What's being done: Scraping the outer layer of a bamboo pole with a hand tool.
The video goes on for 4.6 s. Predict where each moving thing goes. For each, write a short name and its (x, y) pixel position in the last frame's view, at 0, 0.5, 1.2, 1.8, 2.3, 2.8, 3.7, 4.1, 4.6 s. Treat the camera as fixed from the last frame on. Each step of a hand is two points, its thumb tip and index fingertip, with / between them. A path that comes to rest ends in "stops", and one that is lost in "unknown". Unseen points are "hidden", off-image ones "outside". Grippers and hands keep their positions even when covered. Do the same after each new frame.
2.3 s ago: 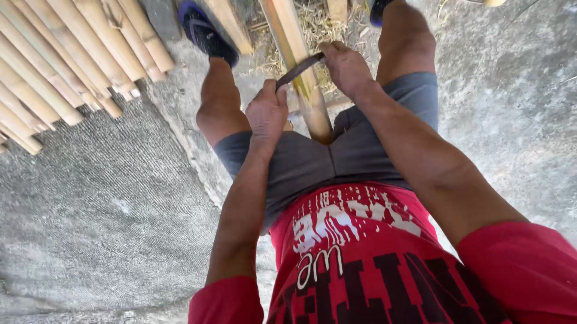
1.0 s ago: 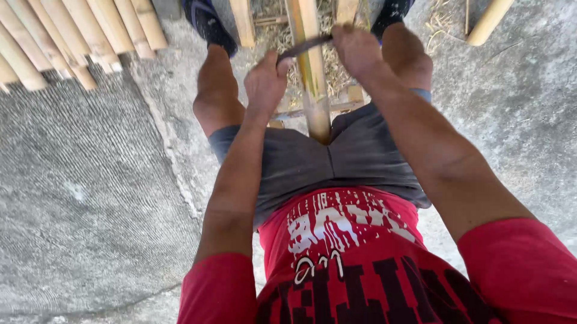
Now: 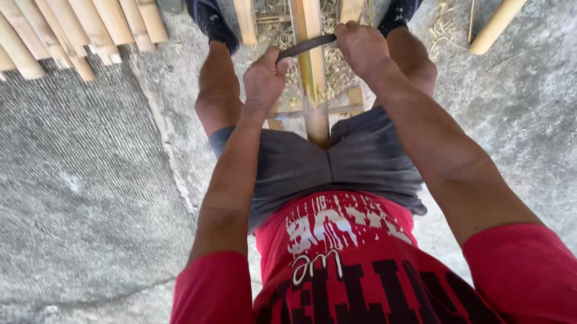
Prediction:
curved dark-bladed knife: (307, 45) (306, 47) (314, 87) (313, 96) (316, 113) (310, 83) (312, 86) (317, 105) (321, 90)
left hand: (289, 71)/(279, 71) (287, 73)/(278, 73) (296, 105)/(288, 100) (295, 113)/(289, 105) (302, 113)/(297, 112) (293, 105)/(286, 102) (293, 105)/(287, 102) (297, 109)/(290, 104) (305, 107)/(295, 105)
right hand: (340, 48)/(347, 44) (339, 46)/(344, 46) (340, 87)/(345, 82) (335, 96)/(342, 92) (339, 101)/(340, 98) (339, 95)/(344, 91) (340, 94)/(347, 90) (340, 102)/(348, 97) (343, 93)/(349, 89)

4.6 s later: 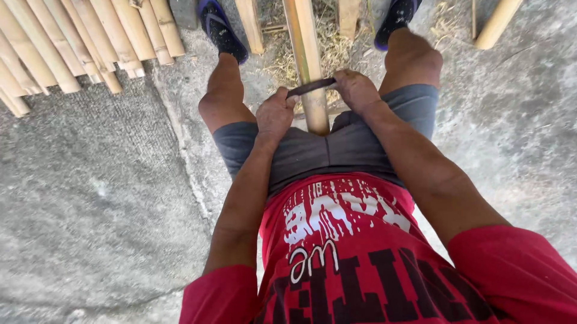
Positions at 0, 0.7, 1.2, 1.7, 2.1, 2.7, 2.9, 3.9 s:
curved dark-bladed knife: (311, 86) (309, 93) outside outside outside outside outside (290, 81)
left hand: (295, 101)/(287, 100) (291, 98)/(284, 96) outside outside outside outside outside (278, 92)/(271, 92)
right hand: (333, 90)/(339, 86) (332, 91)/(336, 87) outside outside outside outside outside (310, 79)/(324, 78)

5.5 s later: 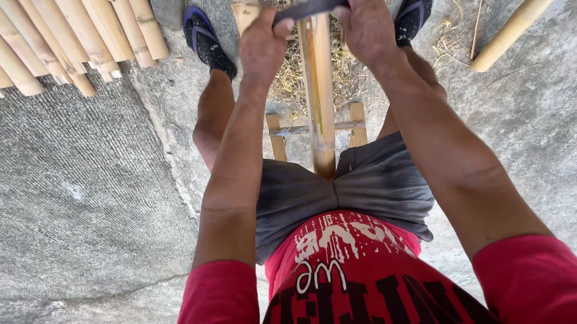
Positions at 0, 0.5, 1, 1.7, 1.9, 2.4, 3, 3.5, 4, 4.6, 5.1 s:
curved dark-bladed knife: (310, 7) (307, 11) (318, 82) (315, 42) (315, 41) (315, 38) (321, 37) outside (308, 16) (310, 17) (308, 11)
left hand: (289, 17)/(279, 13) (293, 24)/(282, 16) (302, 90)/(290, 95) (297, 54)/(286, 56) (292, 8)/(283, 11) (296, 47)/(290, 44) (294, 49)/(297, 30) outside outside outside outside
right hand: (336, 7)/(350, 3) (343, 7)/(347, 5) (339, 83)/(350, 73) (336, 39)/(349, 33) (360, 10)/(363, 5) (339, 34)/(352, 30) outside/(358, 3) outside outside outside outside

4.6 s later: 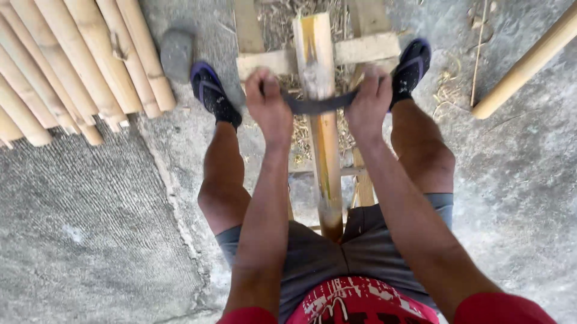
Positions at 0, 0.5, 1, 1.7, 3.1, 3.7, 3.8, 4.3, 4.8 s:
curved dark-bladed knife: (316, 106) (313, 95) (315, 90) (316, 103) (323, 79) (316, 112) (315, 97) (321, 102) (320, 110)
left hand: (269, 63)/(271, 62) (266, 70)/(267, 67) (270, 71)/(269, 68) (272, 78)/(272, 69) (276, 70)/(274, 65) (270, 86)/(268, 83) (270, 73)/(270, 73) (270, 65)/(269, 60) (277, 85)/(274, 76)
right hand: (373, 62)/(368, 64) (370, 69)/(365, 73) (369, 64)/(361, 64) (368, 61)/(357, 69) (373, 65)/(363, 73) (371, 74)/(366, 73) (375, 70)/(368, 74) (377, 64)/(368, 68) (379, 54)/(367, 60)

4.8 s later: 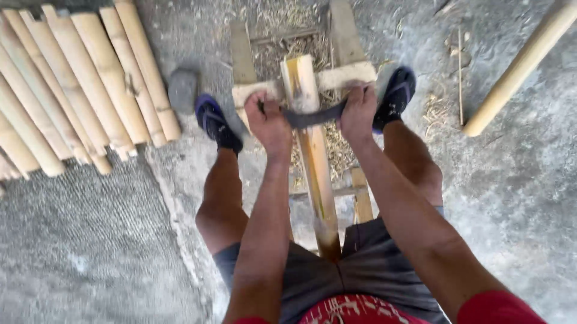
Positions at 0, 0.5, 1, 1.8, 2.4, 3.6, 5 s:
curved dark-bladed knife: (313, 118) (312, 97) (307, 71) (307, 78) (309, 68) (299, 70) (327, 146)
partly scraped bamboo pole: (314, 155) (314, 155) (314, 155) (314, 155) (314, 155) (314, 155) (406, 162)
left hand: (270, 94)/(267, 86) (266, 88)/(269, 83) (276, 81)/(274, 83) (288, 81)/(280, 84) (291, 84)/(281, 84) (279, 99)/(275, 102) (352, 147)/(332, 134)
right hand: (367, 65)/(357, 71) (368, 60)/(360, 62) (353, 46)/(365, 39) (329, 67)/(333, 63) (334, 71)/(338, 68) (384, 98)/(395, 73) (451, 226)/(440, 232)

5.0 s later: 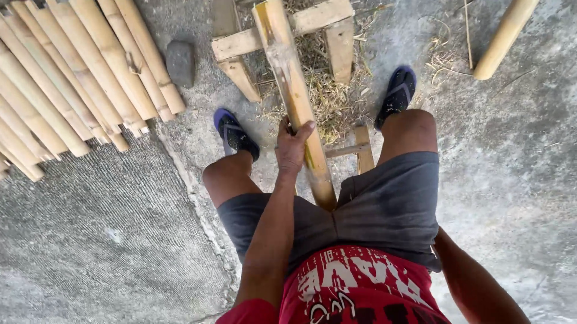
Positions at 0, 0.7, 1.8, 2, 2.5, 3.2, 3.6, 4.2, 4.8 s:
curved dark-bladed knife: (291, 128) (286, 127) (288, 105) (285, 107) (284, 119) (295, 120) (302, 108) (306, 109) (315, 123)
partly scraped bamboo pole: (298, 103) (292, 99) (301, 108) (297, 110) (295, 124) (305, 120) (305, 121) (306, 128) (308, 145)
left hand: (312, 124)/(298, 117) (312, 126)/(299, 121) (315, 119)/(300, 108) (315, 121)/(294, 107) (314, 133)/(293, 119) (322, 138)/(297, 121) (326, 136)/(298, 120) (330, 141)/(304, 126) (327, 150)/(293, 133)
right hand: (441, 199)/(435, 207) (426, 184)/(425, 193) (442, 206)/(438, 208) (441, 207)/(438, 206) (447, 205)/(444, 202) (443, 203)/(440, 198) (448, 203)/(446, 196) (439, 204)/(436, 196) (431, 175)/(429, 169)

